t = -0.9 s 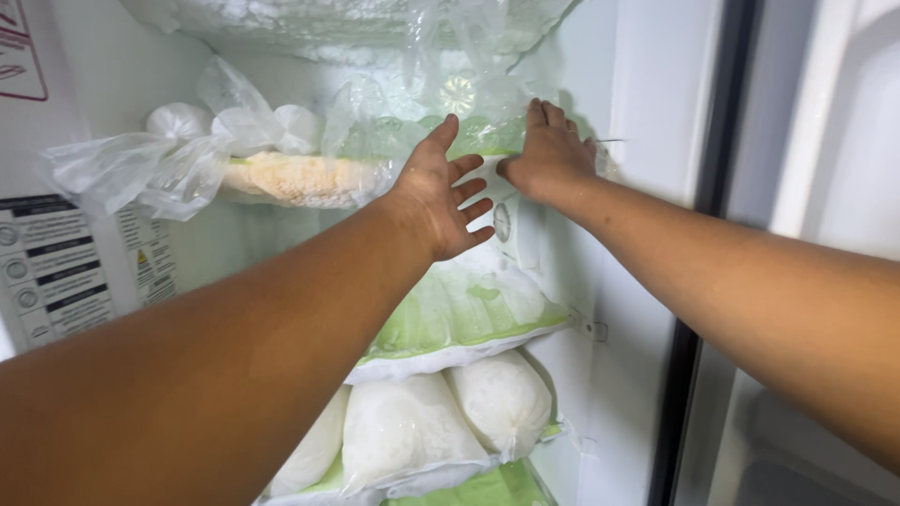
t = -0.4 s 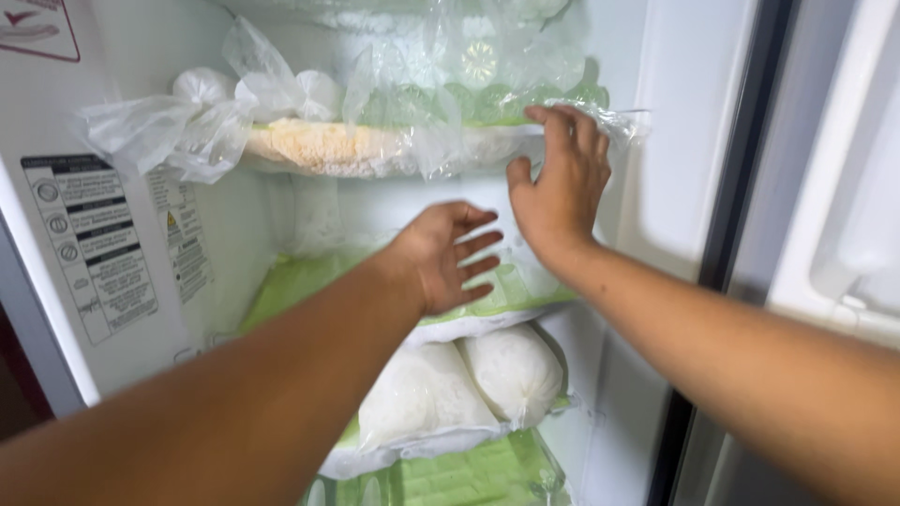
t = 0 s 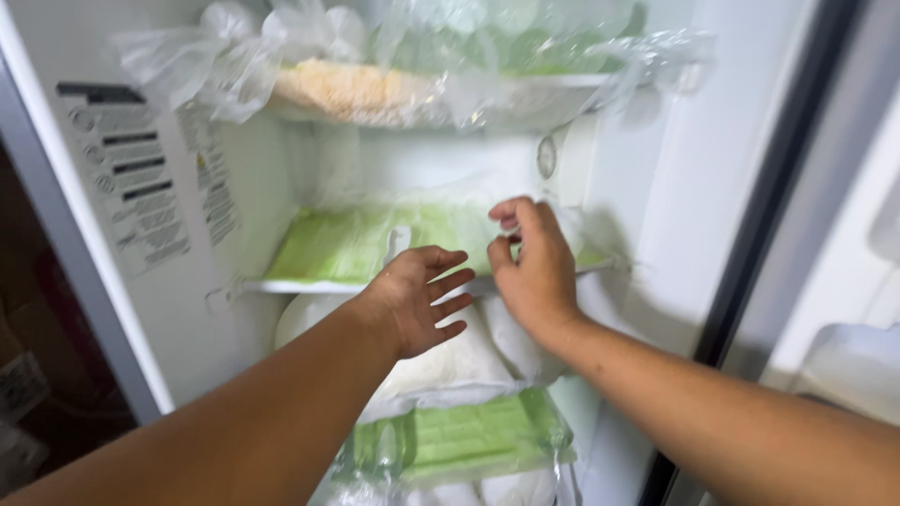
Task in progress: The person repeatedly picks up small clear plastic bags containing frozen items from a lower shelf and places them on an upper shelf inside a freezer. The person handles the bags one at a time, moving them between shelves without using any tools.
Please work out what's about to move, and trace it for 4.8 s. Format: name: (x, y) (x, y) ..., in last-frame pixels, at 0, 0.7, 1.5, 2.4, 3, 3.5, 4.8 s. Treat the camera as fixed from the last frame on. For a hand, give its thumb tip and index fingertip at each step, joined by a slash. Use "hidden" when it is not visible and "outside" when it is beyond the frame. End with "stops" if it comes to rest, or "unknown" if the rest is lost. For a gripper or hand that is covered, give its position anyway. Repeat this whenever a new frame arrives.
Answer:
clear knotted plastic bag of water: (387, 446) (387, 446) (387, 446) (387, 446) (409, 461) (391, 490) (448, 399)
left hand: (454, 255)/(469, 258) (408, 418)/(420, 419) (381, 456)/(388, 471) (387, 467)/(391, 481) (387, 472)/(389, 486) (396, 480)/(411, 501) (373, 396)/(417, 366)
right hand: (501, 241)/(498, 217) (436, 446)/(429, 422) (425, 498)/(425, 480) (413, 490)/(405, 485) (425, 471)/(416, 470) outside (481, 354)/(484, 376)

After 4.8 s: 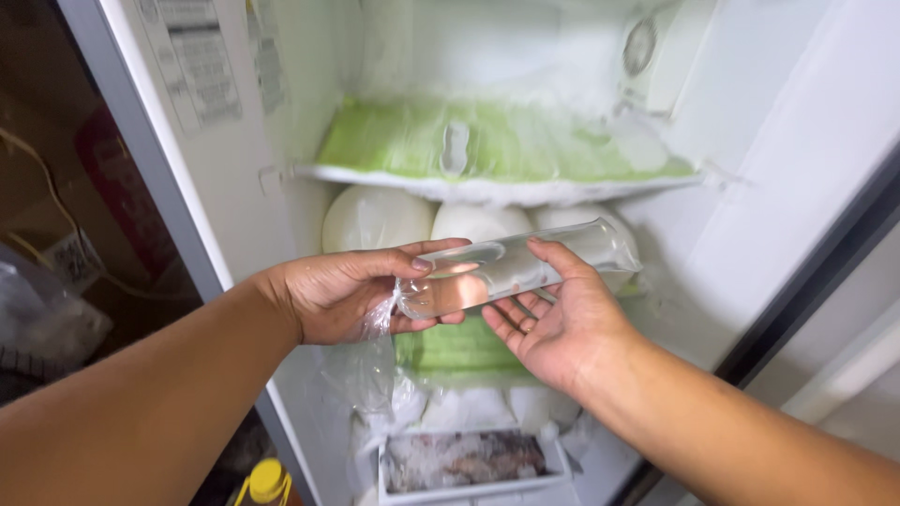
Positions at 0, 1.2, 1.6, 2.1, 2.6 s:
clear knotted plastic bag of water: (506, 270) outside outside outside (391, 85)
left hand: (427, 266)/(465, 249) outside outside outside (348, 99)/(382, 122)
right hand: (533, 241)/(528, 269) outside outside outside (419, 69)/(427, 100)

